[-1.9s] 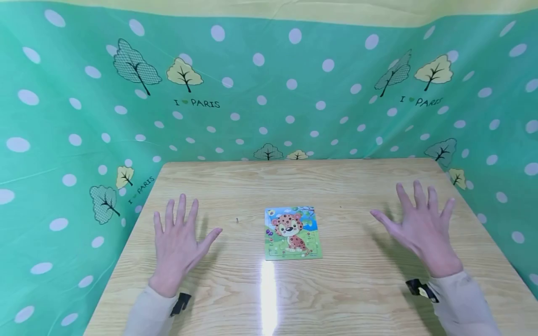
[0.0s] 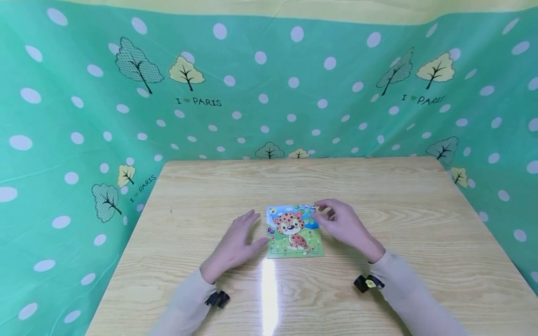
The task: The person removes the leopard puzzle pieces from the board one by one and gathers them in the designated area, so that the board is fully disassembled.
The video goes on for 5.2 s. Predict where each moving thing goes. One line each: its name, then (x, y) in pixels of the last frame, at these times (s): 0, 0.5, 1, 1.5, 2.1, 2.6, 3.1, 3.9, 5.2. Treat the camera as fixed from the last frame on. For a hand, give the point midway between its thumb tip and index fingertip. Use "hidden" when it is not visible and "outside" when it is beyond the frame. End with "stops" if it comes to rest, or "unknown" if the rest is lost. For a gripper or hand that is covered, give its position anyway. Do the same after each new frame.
puzzle piece with sun and leopard ear: (276, 215) (276, 215) (276, 215) (276, 214) (276, 215) (277, 215) (276, 214) (285, 210) (317, 204)
left hand: (259, 227) (270, 229) stops
right hand: (311, 212) (287, 218) (277, 218) (274, 221) (275, 221) (276, 220) (277, 209) (287, 203) (321, 197)

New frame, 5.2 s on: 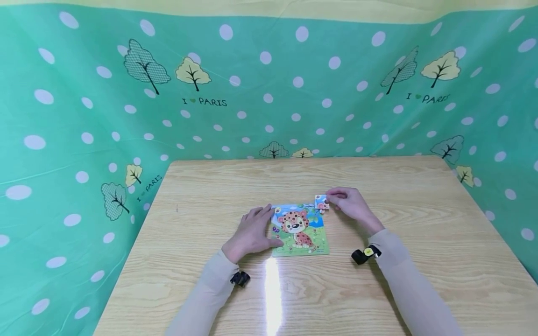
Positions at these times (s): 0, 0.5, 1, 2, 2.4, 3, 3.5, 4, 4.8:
puzzle piece with sun and leopard ear: (321, 203) (330, 200) (343, 196) (352, 195) stops
right hand: (325, 196) (335, 193) (347, 189) (357, 188) (354, 186) (331, 195) (308, 205) (290, 214) (287, 220)

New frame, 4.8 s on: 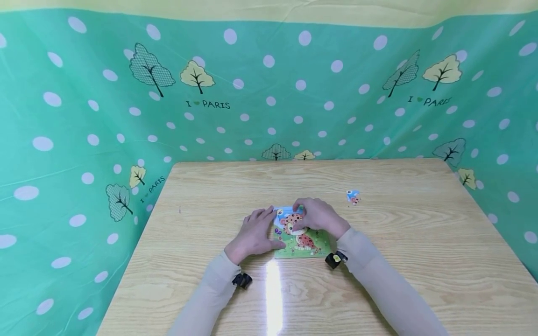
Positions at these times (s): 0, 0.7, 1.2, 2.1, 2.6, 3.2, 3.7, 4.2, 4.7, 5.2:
puzzle piece with spotted leopard forehead: (294, 217) (295, 216) (296, 216) (296, 215) (296, 215) (301, 211) (310, 207) (319, 203) (331, 201) (343, 196)
right hand: (290, 222) (291, 221) (291, 220) (293, 212) (293, 210) (300, 206) (310, 200) (321, 198) (334, 195) (347, 190)

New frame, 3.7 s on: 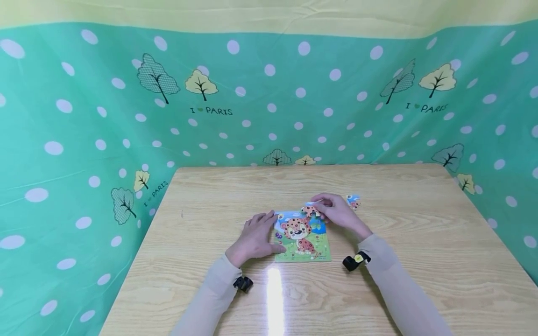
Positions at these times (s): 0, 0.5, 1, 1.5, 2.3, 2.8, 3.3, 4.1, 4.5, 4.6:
puzzle piece with spotted leopard forehead: (310, 210) (319, 206) (331, 205) (343, 200) (366, 199) (369, 201) (369, 201) hidden hidden hidden
right hand: (311, 204) (321, 202) (334, 199) (347, 194) (371, 193) (375, 195) (374, 198) (358, 198) (341, 204) (338, 204)

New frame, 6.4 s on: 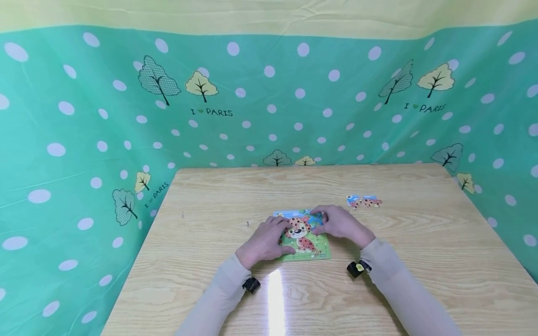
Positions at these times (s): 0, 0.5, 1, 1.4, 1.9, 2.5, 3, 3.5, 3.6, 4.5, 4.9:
puzzle piece with blue sky and green leaves: (315, 219) (315, 218) (313, 218) (313, 217) (314, 218) (314, 218) (313, 216) (313, 213) (314, 213) (333, 205) (350, 202)
right hand: (309, 226) (308, 223) (307, 224) (307, 224) (307, 224) (308, 223) (311, 213) (314, 210) (315, 210) (334, 196) (351, 194)

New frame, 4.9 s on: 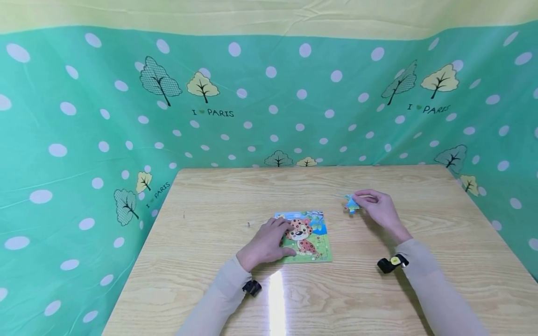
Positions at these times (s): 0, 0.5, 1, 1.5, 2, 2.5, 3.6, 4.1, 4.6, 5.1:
puzzle piece with blue sky and green leaves: (351, 203) (371, 198) (388, 198) (391, 202) (389, 203) (388, 203) hidden (390, 203) stops
right hand: (353, 196) (373, 190) (392, 189) (398, 196) (395, 197) (394, 194) (356, 200) (336, 210) (312, 221) (290, 231)

